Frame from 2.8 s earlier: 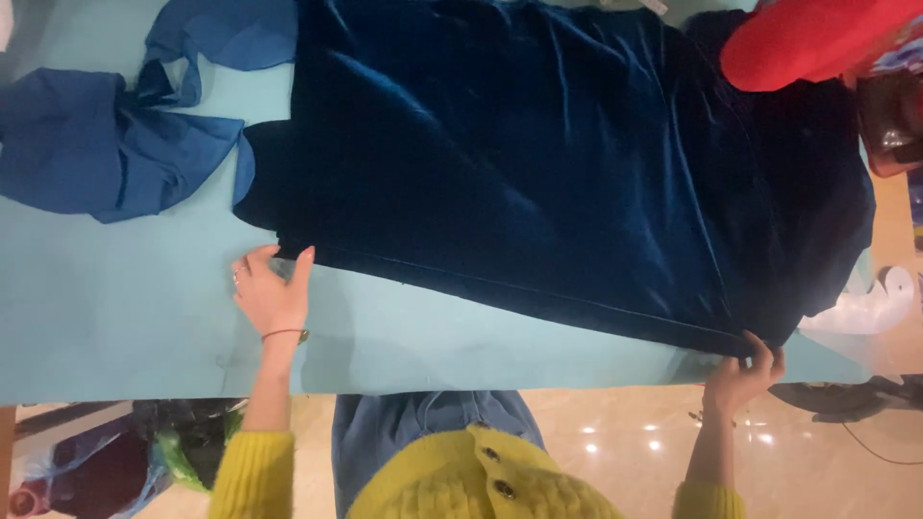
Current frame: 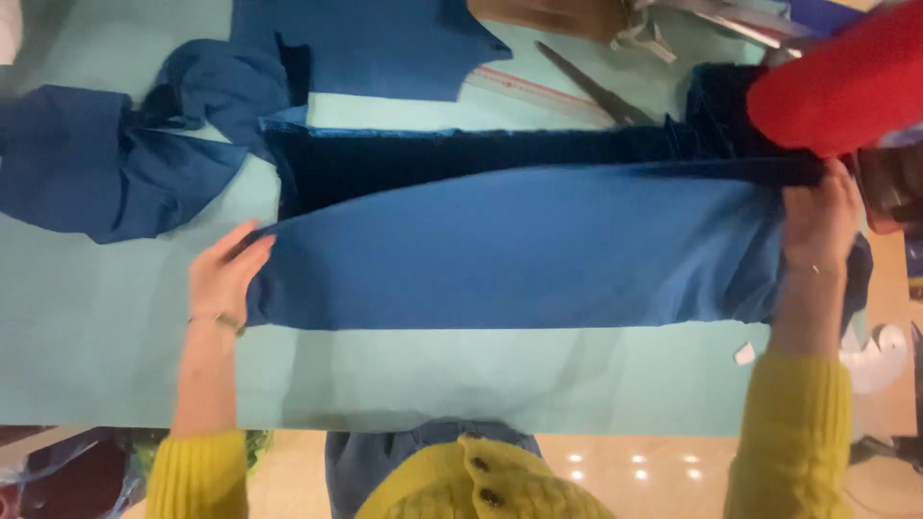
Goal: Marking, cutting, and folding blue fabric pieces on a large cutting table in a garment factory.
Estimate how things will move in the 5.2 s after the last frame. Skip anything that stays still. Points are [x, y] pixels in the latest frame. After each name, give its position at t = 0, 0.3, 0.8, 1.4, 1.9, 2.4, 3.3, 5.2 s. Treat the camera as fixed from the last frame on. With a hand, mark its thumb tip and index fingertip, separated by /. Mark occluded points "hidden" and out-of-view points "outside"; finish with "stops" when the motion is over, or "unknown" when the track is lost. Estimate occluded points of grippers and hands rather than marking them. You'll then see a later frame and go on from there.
large blue velvet fabric: [519, 238] [505, 235] [512, 243] [501, 229] [485, 217] [473, 221] [473, 221] [499, 94]
left hand: [264, 250]/[256, 228] [288, 217]/[279, 205] [249, 200]/[246, 200] [278, 195]/[262, 203] [224, 218]/[209, 210] [243, 305]/[255, 309] [259, 311]/[266, 309] outside/[33, 42]
right hand: [816, 179]/[830, 192] [721, 154]/[726, 140] [796, 156]/[806, 157] [694, 122]/[713, 106] [700, 276]/[718, 265] [669, 324]/[650, 315] [693, 300]/[686, 302] outside

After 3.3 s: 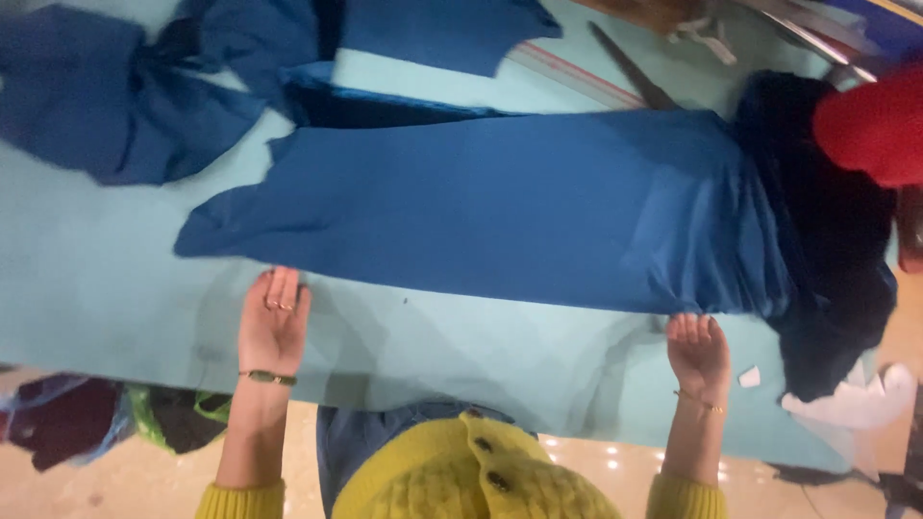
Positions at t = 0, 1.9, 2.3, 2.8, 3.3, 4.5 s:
large blue velvet fabric: [498, 209] [546, 74] [503, 216] [488, 241] stops
left hand: [263, 277]/[269, 275] outside [223, 251]/[222, 237] [194, 285]/[189, 289] [252, 248]/[247, 224] [197, 216]/[171, 178]
right hand: [710, 317]/[702, 318] outside [744, 322]/[735, 330] [748, 346]/[737, 360] [699, 319]/[721, 310] [624, 274]/[639, 255]

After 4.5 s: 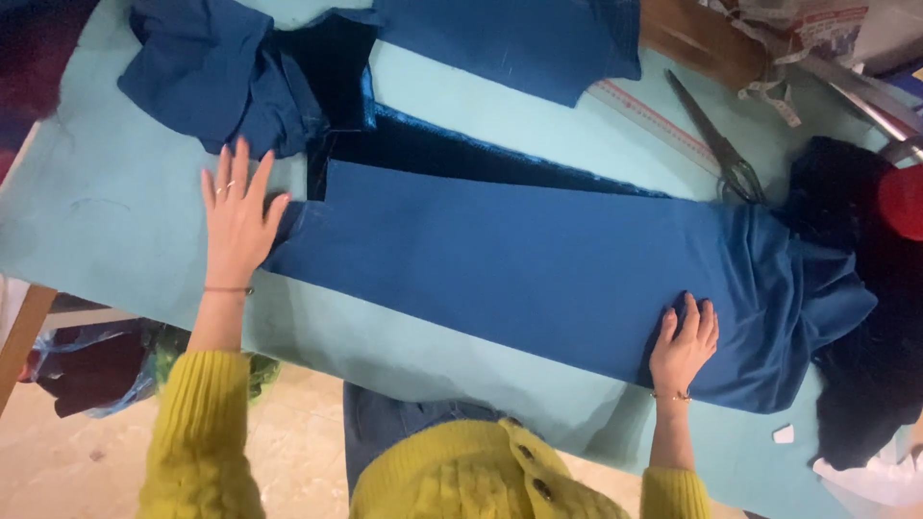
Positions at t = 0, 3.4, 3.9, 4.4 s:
right hand: [672, 312]/[688, 296] [701, 423]/[725, 416] [706, 426]/[727, 418] [727, 289]/[747, 270]

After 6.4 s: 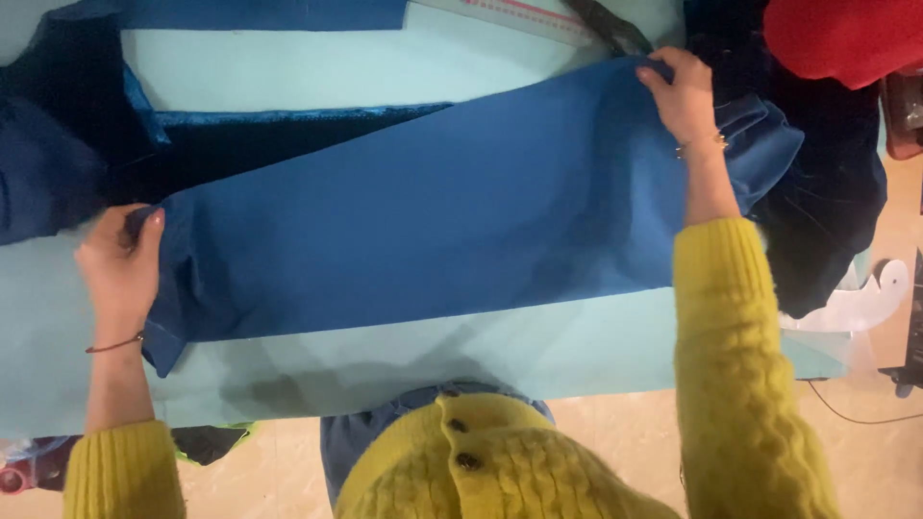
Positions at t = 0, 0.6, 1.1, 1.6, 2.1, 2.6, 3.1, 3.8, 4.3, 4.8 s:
large blue velvet fabric: [447, 209] [454, 201] [454, 200] [430, 207] [417, 220] stops
left hand: [155, 216]/[150, 211] [170, 252]/[120, 229] [148, 300]/[145, 302] [100, 286]/[71, 277] [311, 331]/[319, 299] [353, 338]/[374, 325] [357, 334]/[371, 325] [366, 352]/[381, 321] [369, 379]/[371, 334] [343, 397]/[340, 369]
right hand: [640, 69]/[647, 57] [654, 254]/[678, 237] [648, 305]/[670, 290] [635, 305]/[656, 291] [560, 300]/[571, 286] [368, 334]/[372, 310] [371, 332]/[374, 317] [392, 312]/[380, 311] [379, 323]/[368, 327] [385, 316]/[389, 325]

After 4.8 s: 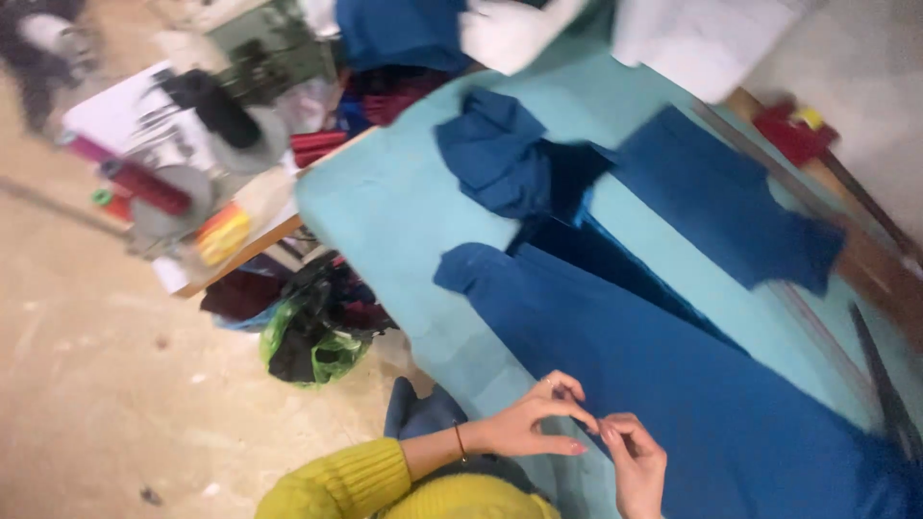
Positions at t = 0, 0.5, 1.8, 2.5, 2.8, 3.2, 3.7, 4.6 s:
left hand: [581, 448]/[595, 429] [575, 446]/[586, 426] [567, 366]/[558, 372] [626, 346]/[611, 368] [628, 342]/[610, 364] [621, 356]/[614, 368] [617, 383]/[622, 382] [510, 325]/[501, 311]
right hand: [606, 427]/[600, 435] [597, 415]/[589, 421] [612, 442]/[599, 447] [632, 461]/[617, 461] [630, 458]/[616, 459] [629, 456]/[616, 456] [627, 454]/[614, 454] outside

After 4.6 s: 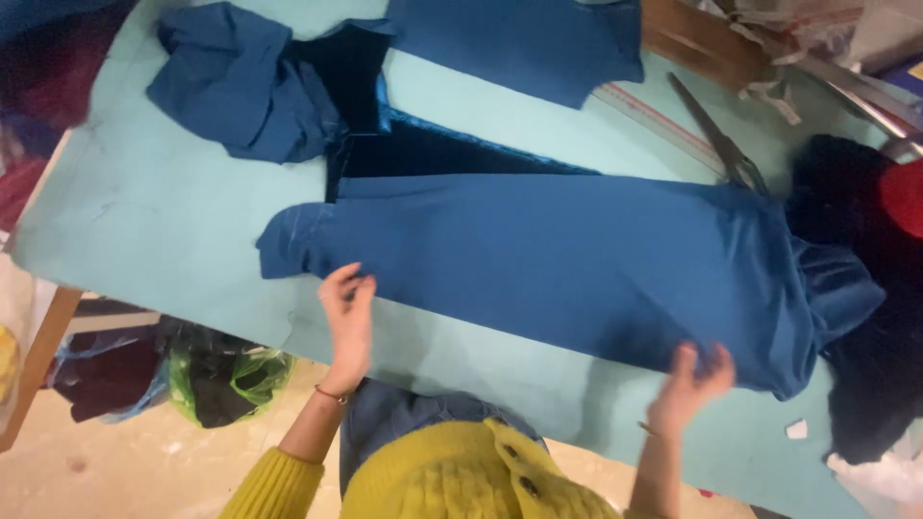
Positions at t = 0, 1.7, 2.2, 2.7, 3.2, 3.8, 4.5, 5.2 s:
large blue velvet fabric: [555, 252] [615, 95] [582, 233] [569, 275] [598, 277] [598, 277] [553, 262] [537, 264]
left hand: [370, 279]/[357, 269] outside [286, 205]/[295, 208] [248, 280]/[249, 259] [385, 240]/[384, 211] [454, 188]/[446, 170] [474, 186]/[468, 182] [460, 184]/[460, 169]
right hand: [687, 347]/[716, 347] outside [814, 369]/[810, 374] [787, 404]/[799, 413] [675, 362]/[701, 353] [593, 286]/[613, 266] [604, 200]/[615, 177] [602, 182]/[607, 177]

